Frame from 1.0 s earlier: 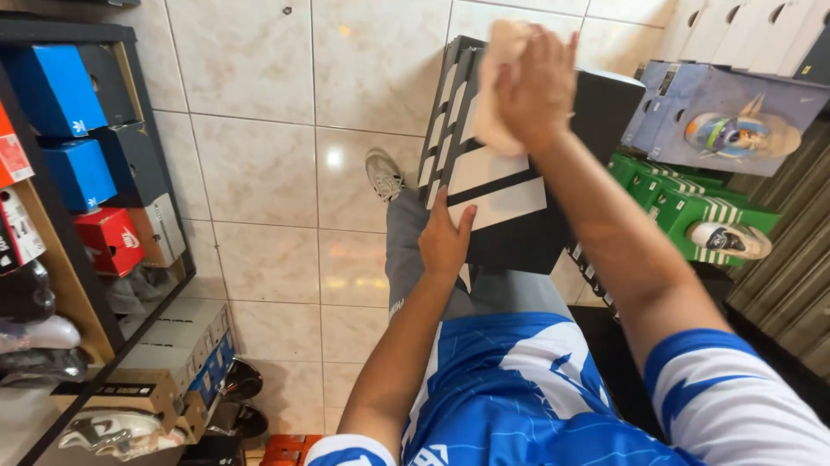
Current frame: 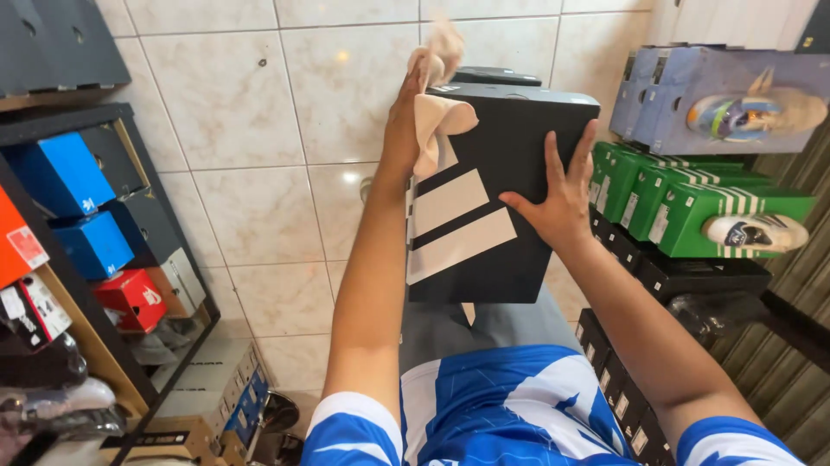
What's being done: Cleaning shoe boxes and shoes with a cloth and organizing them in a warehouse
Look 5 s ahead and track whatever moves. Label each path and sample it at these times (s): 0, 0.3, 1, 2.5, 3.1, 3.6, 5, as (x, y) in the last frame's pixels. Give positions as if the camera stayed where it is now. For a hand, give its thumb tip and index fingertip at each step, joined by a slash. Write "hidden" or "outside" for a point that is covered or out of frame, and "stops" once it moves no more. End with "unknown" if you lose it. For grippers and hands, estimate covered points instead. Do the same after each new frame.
beige cleaning cloth: (437, 104) (408, 228) (537, 145) (566, 113) (594, 110) (545, 276) (416, 238)
left hand: (456, 107)/(432, 59) (426, 239)/(429, 222) (439, 211)/(409, 185) (428, 204)/(415, 181) (426, 203)/(414, 180) (425, 195)/(420, 170) (398, 209)/(396, 199)
right hand: (499, 195)/(548, 133) (501, 194)/(554, 133) (495, 186)/(494, 145) (503, 159)/(501, 121) (577, 128)/(599, 82) (556, 270)/(563, 257) (480, 262)/(500, 221)

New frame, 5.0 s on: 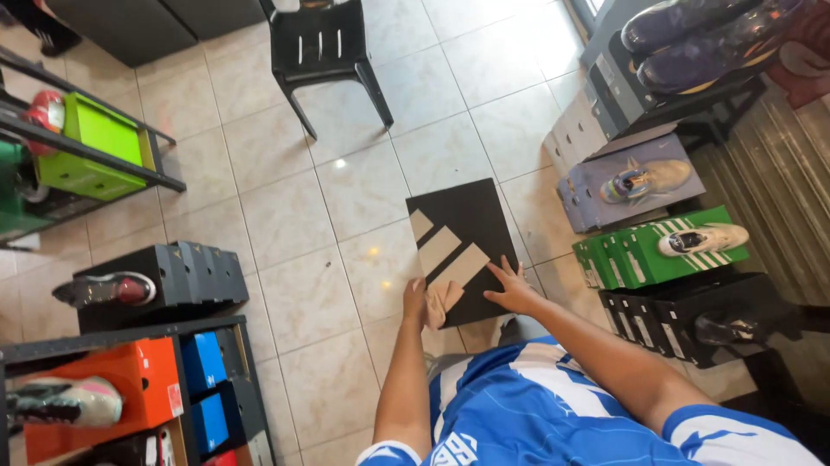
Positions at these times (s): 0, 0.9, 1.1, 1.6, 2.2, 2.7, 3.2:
black shoe box with white stripes: (464, 251) (511, 228) (507, 225) (512, 222) (472, 236) stops
beige cleaning cloth: (441, 300) (538, 185) (553, 240) (553, 184) (415, 315) (440, 332) (445, 319)
left hand: (422, 278)/(420, 278) (548, 173)/(525, 152) (571, 251)/(568, 217) (579, 186)/(562, 158) (406, 291)/(417, 290) (446, 298)/(429, 286) (458, 274)/(444, 289)
right hand: (486, 294)/(489, 264) (606, 255)/(598, 231) (607, 246)/(605, 223) (601, 253)/(599, 227) (480, 302)/(478, 277) (505, 295)/(530, 278) (523, 274)/(526, 250)

